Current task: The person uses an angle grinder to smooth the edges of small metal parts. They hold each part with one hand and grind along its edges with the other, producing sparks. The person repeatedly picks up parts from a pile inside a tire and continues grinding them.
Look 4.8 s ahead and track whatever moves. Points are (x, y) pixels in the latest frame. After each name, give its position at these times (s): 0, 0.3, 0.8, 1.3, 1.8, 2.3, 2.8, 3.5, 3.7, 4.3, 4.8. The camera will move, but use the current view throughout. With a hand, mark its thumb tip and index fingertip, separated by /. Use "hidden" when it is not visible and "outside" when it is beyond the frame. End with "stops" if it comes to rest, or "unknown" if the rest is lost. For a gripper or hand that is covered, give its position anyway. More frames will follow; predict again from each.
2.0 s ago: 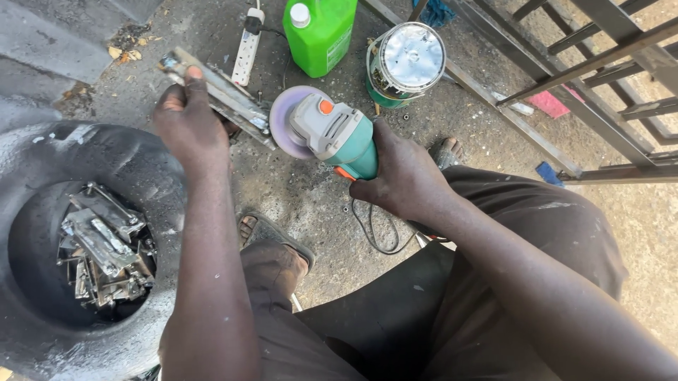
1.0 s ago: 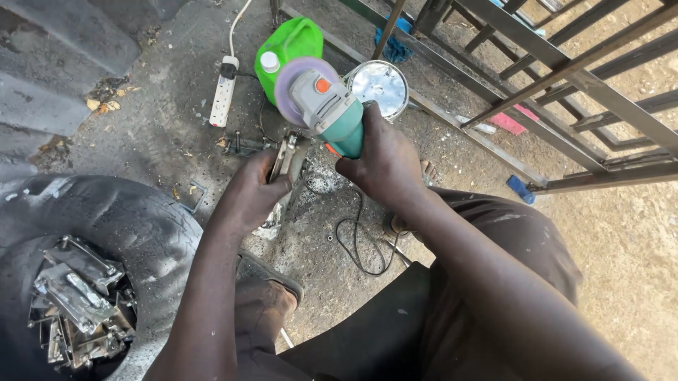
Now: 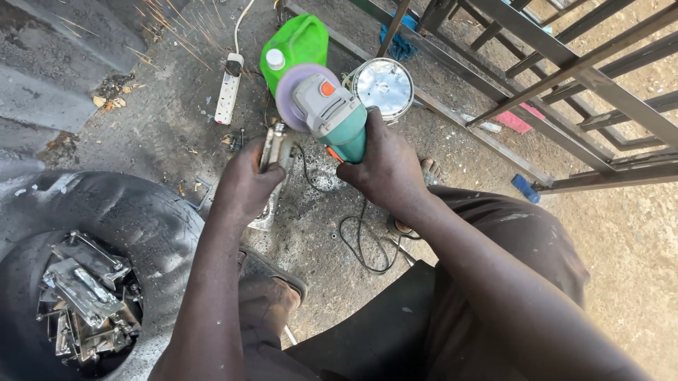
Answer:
teal and grey angle grinder: (345, 127) (345, 127) (341, 133) (336, 139) (338, 140) (337, 141) (335, 141) (343, 131) (342, 133) (332, 142) (348, 120)
left hand: (276, 170)/(277, 151) (274, 167)/(267, 146) (275, 169)/(273, 160) (280, 173)/(272, 149) (287, 180)/(279, 160) (282, 181)/(270, 151) (279, 180)/(265, 155) (282, 178)/(271, 153) (278, 172)/(269, 150) (286, 180)/(272, 158) (289, 172)/(272, 152)

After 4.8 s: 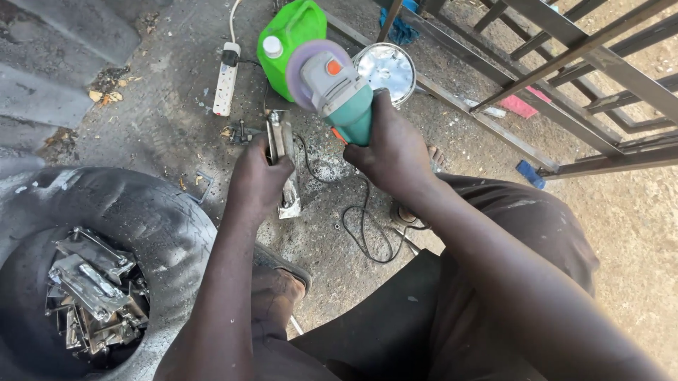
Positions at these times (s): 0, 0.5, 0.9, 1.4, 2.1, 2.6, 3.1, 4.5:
teal and grey angle grinder: (350, 109) (337, 125) (335, 129) (329, 152) (346, 127) (340, 134) (333, 144) (329, 128)
welded metal bracket with bolts: (283, 163) (283, 155) (283, 160) (267, 144) (276, 173) (263, 180) (253, 187) (263, 160)
left hand: (290, 164)/(273, 144) (250, 116)/(262, 130) (228, 118)/(261, 131) (194, 111)/(242, 116) (280, 167)/(283, 160) (269, 175)/(273, 167) (257, 187)/(262, 172) (210, 109)/(241, 123)
right hand: (350, 153)/(370, 106) (338, 166)/(355, 123) (336, 171)/(354, 130) (332, 189)/(345, 144) (350, 168)/(366, 121) (352, 171)/(360, 124) (344, 178)/(348, 132) (336, 171)/(349, 124)

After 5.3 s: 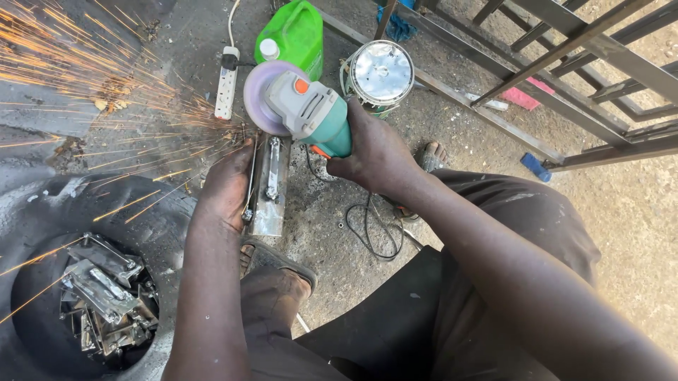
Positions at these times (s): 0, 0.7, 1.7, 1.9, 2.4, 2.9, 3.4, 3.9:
teal and grey angle grinder: (328, 126) (329, 124) (339, 172) (342, 173) (341, 165) (348, 181) (343, 181) (339, 159)
welded metal bracket with bolts: (269, 184) (273, 179) (225, 145) (229, 145) (235, 148) (226, 142) (214, 130) (205, 133)
left hand: (253, 143)/(263, 148) (263, 140)/(269, 156) (191, 118)/(207, 128) (193, 112)/(208, 127) (204, 114)/(218, 125) (195, 111)/(211, 120) (171, 107)/(194, 99) (128, 113)/(167, 108)
right hand: (333, 165)/(342, 118) (335, 166)/(341, 119) (350, 210)/(338, 161) (353, 211)/(340, 161) (354, 207)/(345, 160) (362, 220)/(342, 176) (356, 215)/(340, 176) (341, 189)/(337, 153)

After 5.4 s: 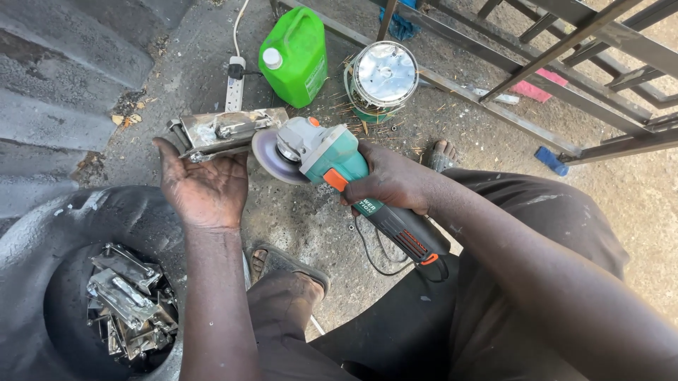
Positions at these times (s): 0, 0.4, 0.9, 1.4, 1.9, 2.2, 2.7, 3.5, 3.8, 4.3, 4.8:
teal and grey angle grinder: (341, 162) (336, 165) (348, 141) (354, 127) (349, 125) (347, 125) (346, 138) (340, 152) (337, 158) (337, 160) (347, 140)
welded metal bracket with bolts: (226, 132) (230, 133) (226, 133) (205, 132) (209, 136) (207, 136) (214, 131) (221, 139) (214, 142) (214, 143) (224, 148)
left hand: (150, 133)/(198, 113) (152, 122)/(194, 124) (131, 130)/(186, 117) (108, 154)/(140, 133) (137, 141)/(178, 132) (169, 139)/(176, 145) (160, 130)/(177, 130) (157, 129)/(184, 113) (152, 134)/(178, 109) (147, 133)/(175, 108) (159, 133)/(187, 113)
right hand: (338, 204)/(329, 166) (336, 210)/(324, 170) (347, 178)/(355, 135) (348, 166)/(365, 123) (348, 164)/(363, 124) (343, 166)/(360, 121) (346, 178)/(360, 133) (340, 188)/(352, 144) (341, 195)/(349, 148) (342, 197)/(352, 149) (337, 180)/(355, 138)

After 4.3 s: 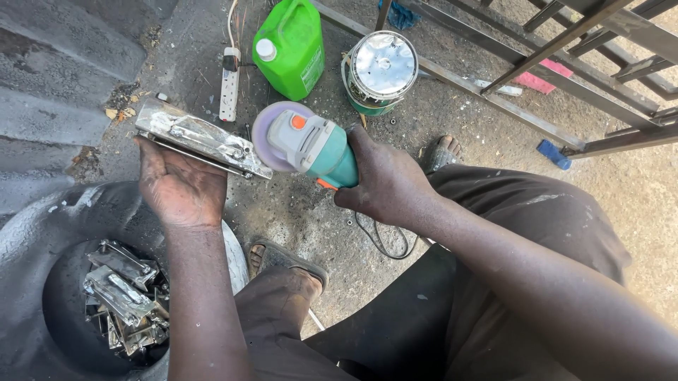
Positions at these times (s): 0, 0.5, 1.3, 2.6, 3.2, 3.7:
teal and grey angle grinder: (331, 158) (340, 137) (321, 141) (355, 107) (356, 111) (350, 114)
welded metal bracket with bolts: (203, 140) (214, 145) (266, 166) (230, 157) (207, 181) (189, 202)
left hand: (132, 131)/(162, 104) (145, 131)/(176, 109) (217, 131)/(245, 121) (166, 132)/(190, 126) (149, 145)/(180, 172) (116, 174)/(160, 186)
right hand: (335, 197)/(346, 147) (330, 179)/(349, 135) (326, 179)/(340, 127) (340, 146)/(364, 102) (342, 150)/(364, 113) (341, 153)/(364, 117)

